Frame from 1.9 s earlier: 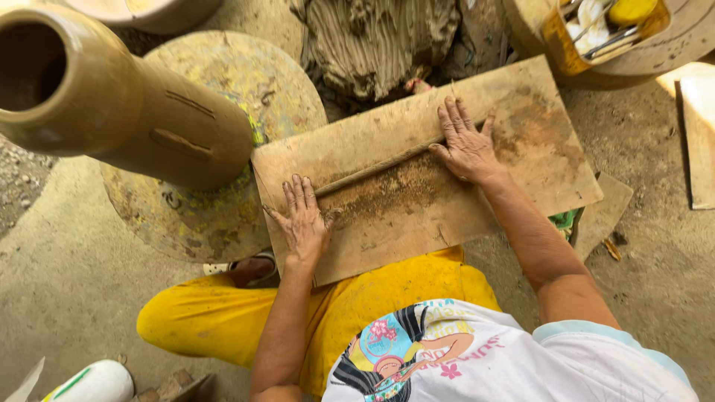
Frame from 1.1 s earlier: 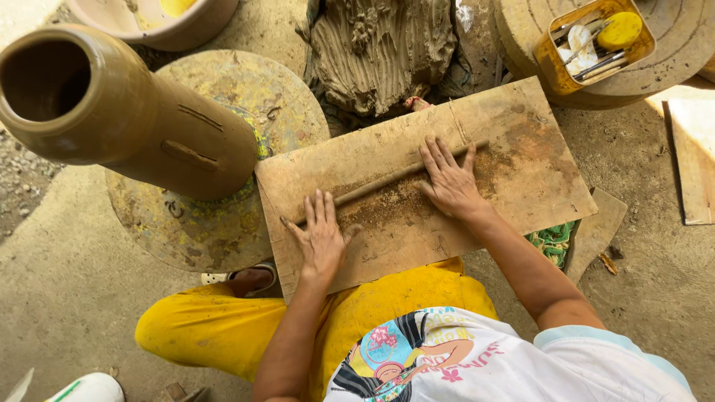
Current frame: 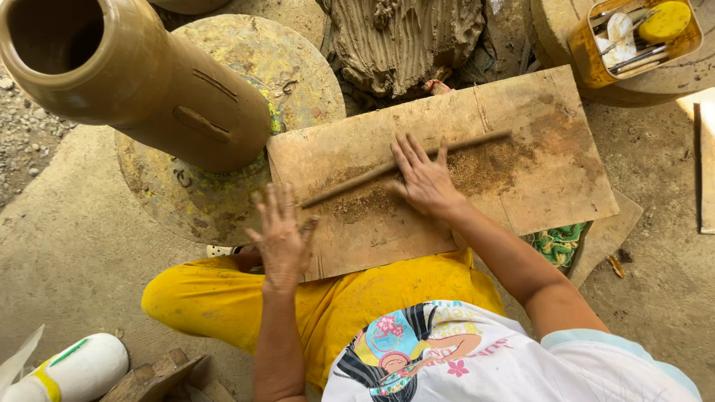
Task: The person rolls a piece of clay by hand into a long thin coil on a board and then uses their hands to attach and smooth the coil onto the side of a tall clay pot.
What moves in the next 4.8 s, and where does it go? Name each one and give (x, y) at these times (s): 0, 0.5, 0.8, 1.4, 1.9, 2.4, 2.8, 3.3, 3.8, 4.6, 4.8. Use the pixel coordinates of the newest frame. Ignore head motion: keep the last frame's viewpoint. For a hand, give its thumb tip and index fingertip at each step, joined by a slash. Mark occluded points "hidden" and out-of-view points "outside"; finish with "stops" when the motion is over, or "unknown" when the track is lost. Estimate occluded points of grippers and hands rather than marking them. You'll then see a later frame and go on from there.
long thin clay coil: (404, 163) (404, 173) (399, 163) (398, 164) (394, 155) (394, 167) (397, 181) (396, 178) (398, 177) (400, 176) (396, 164)
left hand: (320, 219)/(289, 185) (250, 220)/(225, 205) (247, 219)/(224, 204) (247, 221)/(225, 205) stops
right hand: (387, 187)/(396, 145) (381, 218)/(388, 171) (372, 202)/(379, 157) (359, 205)/(366, 158) (341, 192)/(347, 146) (335, 210)/(341, 162) (345, 242)/(346, 192) (340, 253)/(334, 200) (353, 241)/(352, 192) (405, 214)/(424, 168) (400, 177)/(418, 135)

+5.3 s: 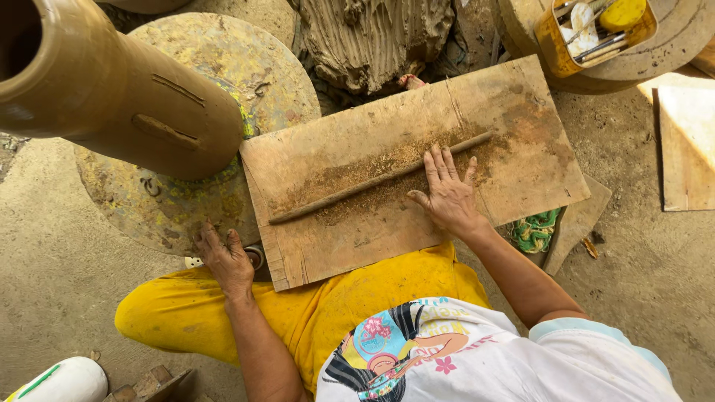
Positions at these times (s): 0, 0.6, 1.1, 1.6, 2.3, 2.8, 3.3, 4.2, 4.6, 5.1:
long thin clay coil: (383, 178) (384, 183) (382, 172) (376, 160) (374, 160) (377, 168) (384, 181) (386, 183) (385, 176) (381, 169)
left hand: (232, 231)/(208, 220) (232, 231)/(207, 219) (230, 233)/(204, 221) (231, 232)/(204, 221) (230, 233)/(204, 223) (232, 232)/(205, 223) (234, 232)/(208, 221) (380, 241)/(351, 197) (379, 223)/(347, 182) (384, 202)/(346, 165)
right hand: (409, 192)/(427, 152) (444, 183)/(461, 148) (443, 160)/(471, 125) (373, 180)/(382, 135) (359, 188)/(366, 141) (351, 202)/(356, 154) (348, 237)/(346, 187) (398, 206)/(408, 161) (397, 204)/(406, 160) (375, 191)/(383, 148)

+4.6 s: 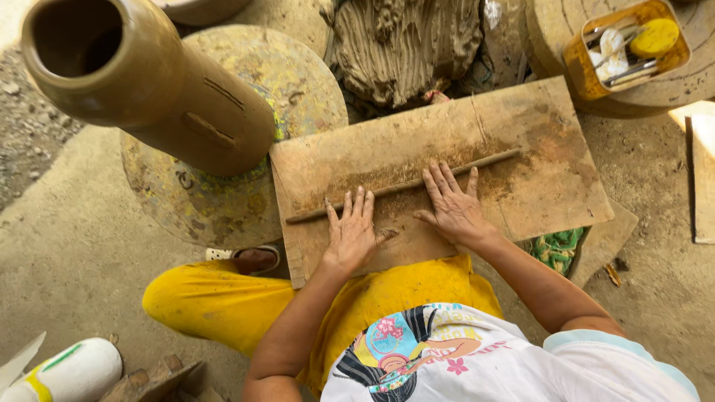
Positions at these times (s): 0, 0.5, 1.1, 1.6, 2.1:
long thin clay coil: (404, 185) (401, 178) (403, 186) (391, 191) (397, 175)
left hand: (396, 229)/(367, 188) (402, 210)/(368, 172) (369, 233)/(336, 195) (295, 237)/(262, 212) (294, 233)/(279, 228)
right hand: (415, 212)/(426, 170) (394, 198)/(404, 158) (387, 212)/(390, 173) (452, 181)/(463, 145) (569, 147)/(593, 151)

